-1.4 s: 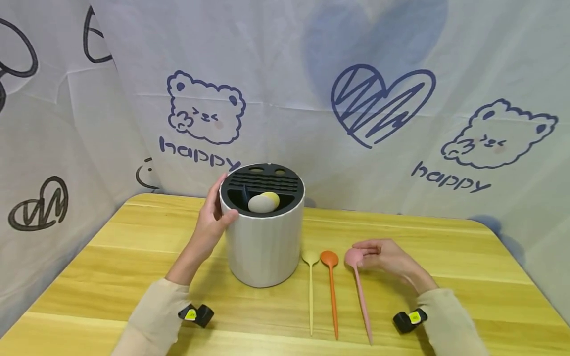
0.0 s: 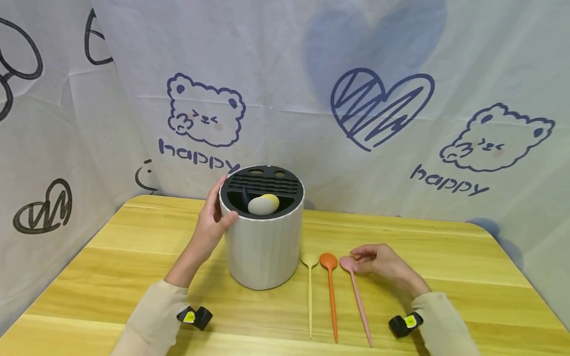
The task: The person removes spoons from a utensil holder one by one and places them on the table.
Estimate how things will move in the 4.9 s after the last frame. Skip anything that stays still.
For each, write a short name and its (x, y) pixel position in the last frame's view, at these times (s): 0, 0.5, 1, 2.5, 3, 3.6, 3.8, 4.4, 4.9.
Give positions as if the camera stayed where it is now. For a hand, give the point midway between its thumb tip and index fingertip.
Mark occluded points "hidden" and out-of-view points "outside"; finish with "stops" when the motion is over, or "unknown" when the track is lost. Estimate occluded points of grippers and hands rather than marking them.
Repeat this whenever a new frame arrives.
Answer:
yellow spoon: (273, 200) (273, 200) (273, 200) (273, 200) (271, 199) (270, 194) (269, 189) (270, 163) (286, 125)
right hand: (347, 256) (349, 255) (342, 235) (274, 197) (273, 202) (275, 195) (275, 188) (275, 158) (292, 122)

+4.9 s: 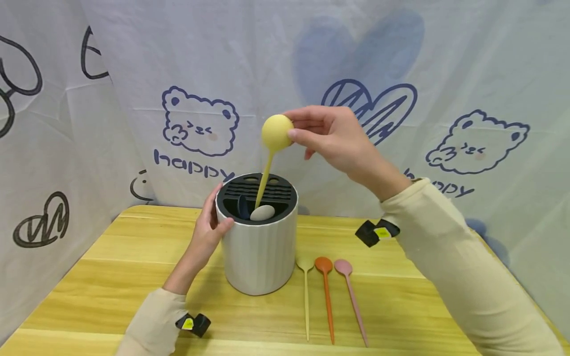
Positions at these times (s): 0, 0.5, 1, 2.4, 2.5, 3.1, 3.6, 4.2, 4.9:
yellow spoon: (278, 133) (297, 109) (308, 115) (313, 192) (314, 196) (322, 229) (329, 246) (339, 255) (357, 259)
right hand: (283, 132) (302, 104) (311, 110) (315, 187) (315, 191) (320, 223) (328, 239) (336, 249) (354, 252)

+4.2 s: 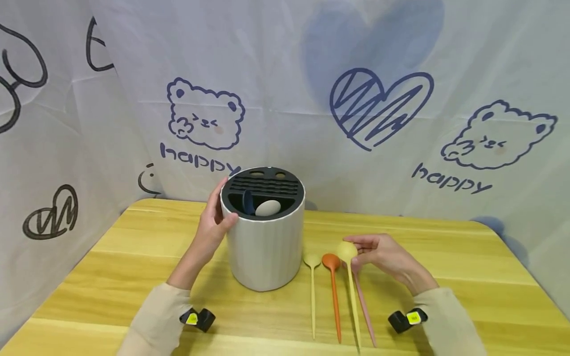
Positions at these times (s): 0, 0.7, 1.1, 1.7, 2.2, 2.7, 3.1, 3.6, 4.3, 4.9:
yellow spoon: (347, 253) (362, 258) (367, 260) (367, 263) (367, 265) (371, 271) stops
right hand: (344, 247) (363, 250) (366, 251) (364, 256) (363, 260) (364, 257) (365, 248) (347, 233) (327, 233) (300, 201)

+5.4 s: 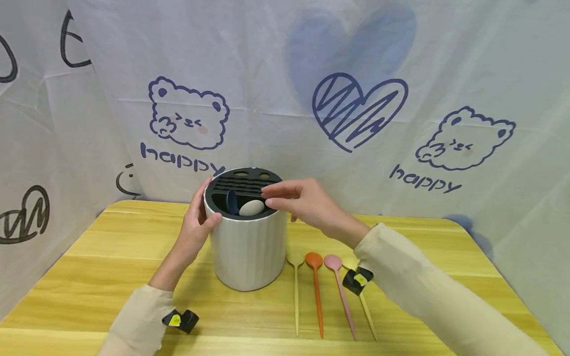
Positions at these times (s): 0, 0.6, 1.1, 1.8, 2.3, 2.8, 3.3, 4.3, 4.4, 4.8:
white spoon: (252, 208) (251, 207) (248, 204) (243, 197) (246, 180) (259, 144) (279, 123) (295, 194) (295, 199) (300, 218)
right hand: (264, 196) (254, 201) (251, 205) (247, 194) (250, 174) (262, 140) (284, 115) (293, 192) (294, 197) (298, 213)

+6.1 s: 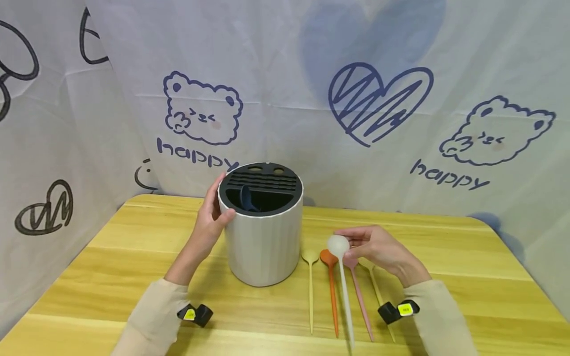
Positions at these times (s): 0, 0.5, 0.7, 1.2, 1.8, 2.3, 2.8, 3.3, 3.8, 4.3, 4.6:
white spoon: (338, 246) (356, 253) (363, 256) (377, 254) (387, 257) (388, 259) (390, 264) (388, 265) (403, 323) stops
right hand: (335, 242) (350, 245) (355, 251) (369, 250) (378, 249) (377, 252) (378, 255) (380, 257) (382, 254) (373, 231) (343, 238)

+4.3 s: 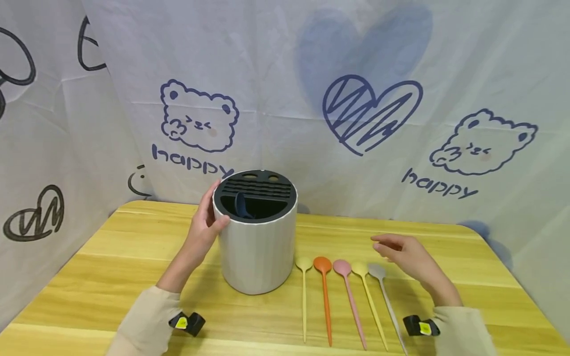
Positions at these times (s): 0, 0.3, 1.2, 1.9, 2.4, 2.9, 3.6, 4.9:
dark blue spoon: (240, 205) (240, 205) (240, 205) (240, 203) (241, 200) (242, 200) (247, 188) (299, 135)
right hand: (366, 238) (336, 244) (277, 205) (241, 200) (241, 200) (244, 200) (251, 188) (303, 131)

